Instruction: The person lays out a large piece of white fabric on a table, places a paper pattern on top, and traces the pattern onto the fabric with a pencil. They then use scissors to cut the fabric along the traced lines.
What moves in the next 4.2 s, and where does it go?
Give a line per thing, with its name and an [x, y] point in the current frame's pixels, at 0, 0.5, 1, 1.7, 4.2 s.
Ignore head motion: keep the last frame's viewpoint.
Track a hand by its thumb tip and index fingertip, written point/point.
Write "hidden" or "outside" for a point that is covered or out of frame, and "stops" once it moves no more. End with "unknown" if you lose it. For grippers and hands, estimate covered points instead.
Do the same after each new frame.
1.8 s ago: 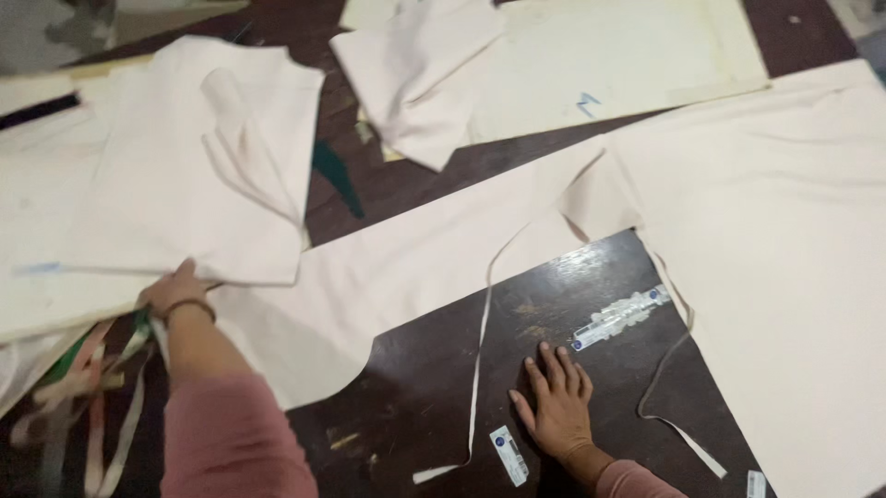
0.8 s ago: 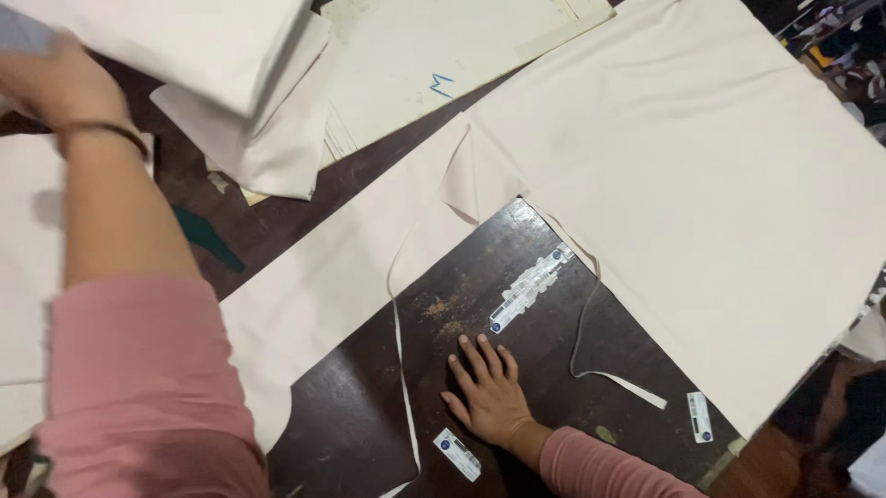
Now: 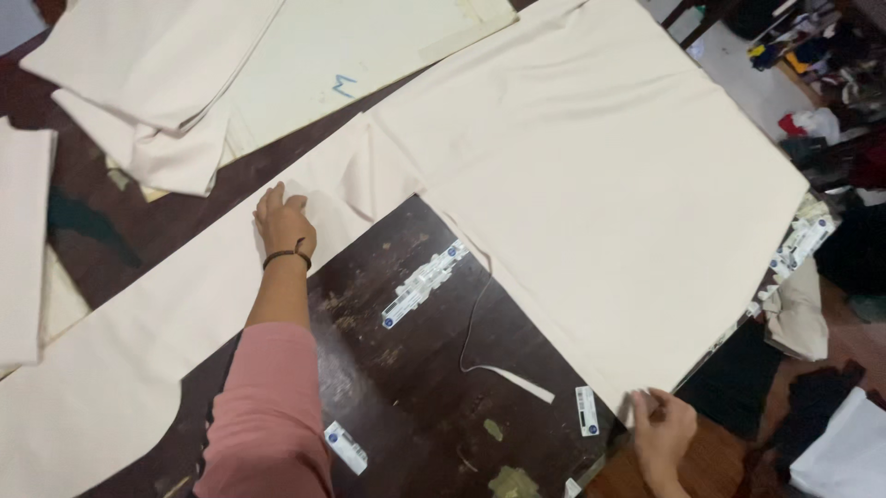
large white fabric sheet: [568, 187] [562, 199] [563, 189] [399, 348] [533, 376]
left hand: [294, 217]/[309, 210] [337, 166]/[324, 164] [332, 167]/[323, 177] outside unknown
right hand: [628, 397]/[641, 398] [622, 392]/[639, 398] [619, 392]/[620, 386] outside [770, 321]/[734, 277]

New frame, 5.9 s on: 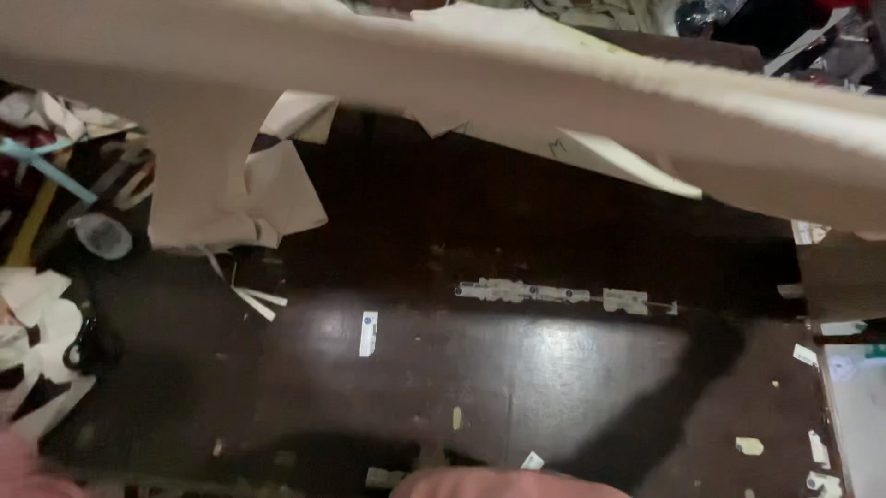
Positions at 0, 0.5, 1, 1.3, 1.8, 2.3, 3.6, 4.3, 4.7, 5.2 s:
large white fabric sheet: hidden [433, 297] [439, 308] [421, 301] [440, 306] [396, 285] [430, 293] [404, 300] [416, 316] [438, 321]

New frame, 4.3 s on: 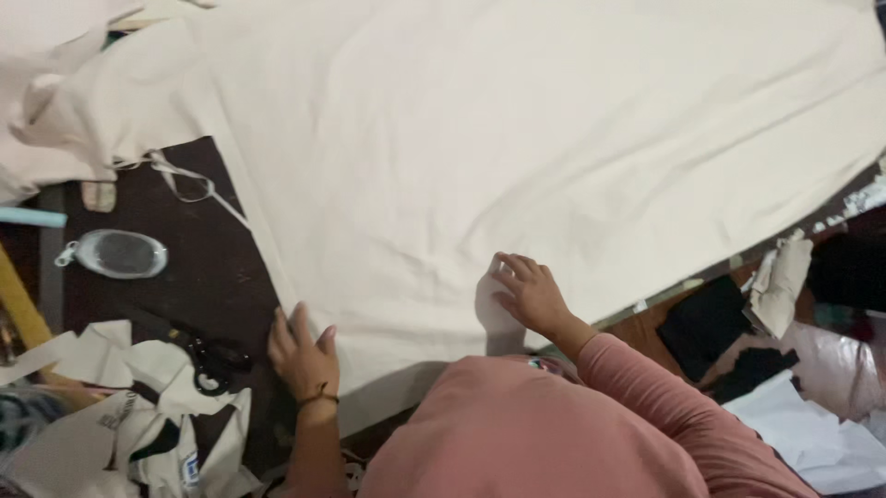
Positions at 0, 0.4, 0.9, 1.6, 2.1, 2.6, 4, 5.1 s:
large white fabric sheet: [498, 152] [508, 166] [531, 158] [579, 103] [675, 83] [704, 68] [506, 128] [506, 128]
left hand: [333, 334]/[299, 311] [346, 375]/[320, 401] [448, 363]/[420, 342] [573, 184]/[564, 171] outside outside [685, 85]/[660, 61] [680, 64]/[665, 33]
right hand: [497, 303]/[494, 283] [676, 283]/[686, 295] [707, 259]/[727, 263] [850, 182]/[864, 188] [877, 160]/[859, 162] outside outside outside

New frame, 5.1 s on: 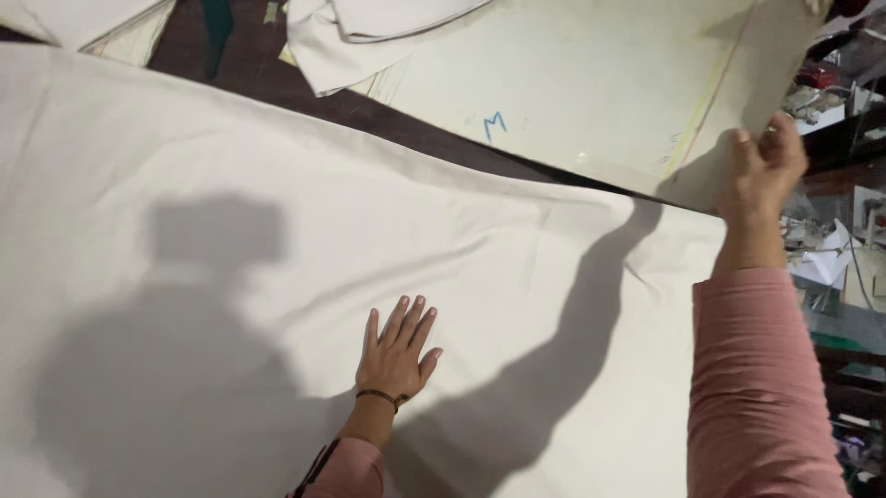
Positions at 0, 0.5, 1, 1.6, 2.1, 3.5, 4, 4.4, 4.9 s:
paper shirt pattern marked M: [554, 83] [687, 174] [499, 401] [434, 378] [434, 378] [395, 377] [240, 486] [294, 459] [303, 338]
left hand: [439, 359]/[433, 318] [451, 388]/[443, 345] [267, 450]/[301, 426] outside outside outside outside outside outside
right hand: [742, 140]/[758, 126] outside outside [256, 398]/[262, 372] [120, 207]/[160, 168] [377, 401]/[400, 388] outside outside/[180, 492] outside

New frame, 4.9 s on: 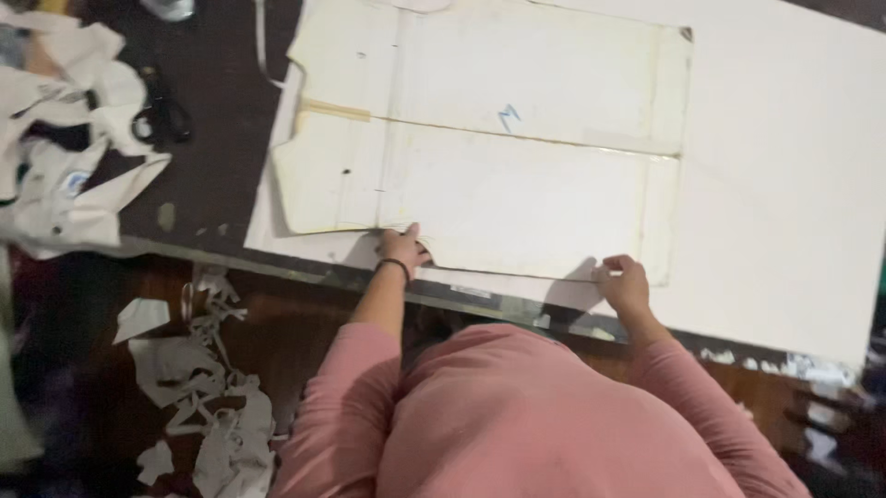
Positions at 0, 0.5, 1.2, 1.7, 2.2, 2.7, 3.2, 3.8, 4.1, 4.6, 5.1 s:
paper shirt pattern marked M: [491, 136] [471, 136] [486, 143] [482, 149] [480, 152] [477, 145] [472, 140] stops
cream polo shirt with black trim: [55, 159] [55, 159] [55, 159] [55, 159] [55, 159] [55, 159] [55, 159] outside outside outside outside
yellow pencil: hidden hidden hidden hidden hidden hidden hidden outside [5, 87] [19, 90] [33, 94]
left hand: [416, 225]/[405, 235] [370, 216]/[361, 222] [291, 229]/[298, 238] [286, 229]/[280, 248] [290, 232]/[277, 235] [286, 234]/[273, 239] [268, 238]/[255, 225] outside outside [1, 93]/outside [67, 125]/[61, 116]
right hand: [595, 274]/[604, 263] [645, 283]/[657, 285] [641, 290]/[648, 289] [640, 293]/[649, 292] [637, 290]/[650, 293] [636, 285]/[648, 289] [572, 268]/[578, 253] [323, 220]/[324, 208] [292, 197]/[296, 190] [271, 182]/[275, 175] [243, 162]/[251, 157]

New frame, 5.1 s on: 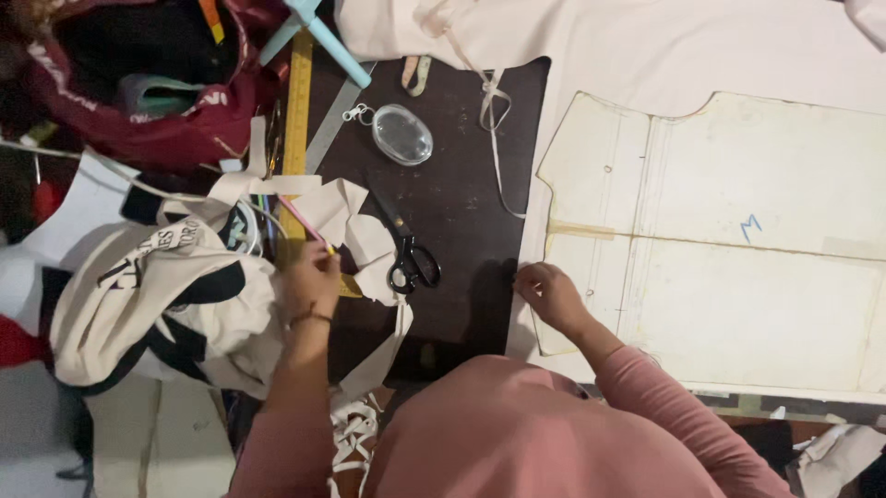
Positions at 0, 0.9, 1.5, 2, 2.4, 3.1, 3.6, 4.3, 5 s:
paper shirt pattern marked M: [734, 246] [734, 246] [720, 244] [708, 243] [714, 244] [702, 238] [725, 248] stops
yellow pencil: [330, 252] [622, 323] [704, 382] [726, 399] [725, 394] [722, 386] [709, 379] [551, 294] [548, 302]
left hand: [344, 269]/[335, 257] [533, 281]/[532, 272] [509, 275]/[505, 271] [505, 271]/[502, 271] [510, 271]/[506, 275] [507, 272]/[509, 272] [516, 256]/[523, 244] [518, 278]/[530, 280] [523, 276]/[529, 279]
right hand: [517, 296]/[518, 287] [609, 324]/[611, 323] [684, 376]/[695, 376] [711, 388]/[739, 373] [704, 391]/[735, 371] [708, 386]/[727, 369] [693, 382]/[711, 375] [542, 304]/[540, 298] [540, 318]/[542, 318]

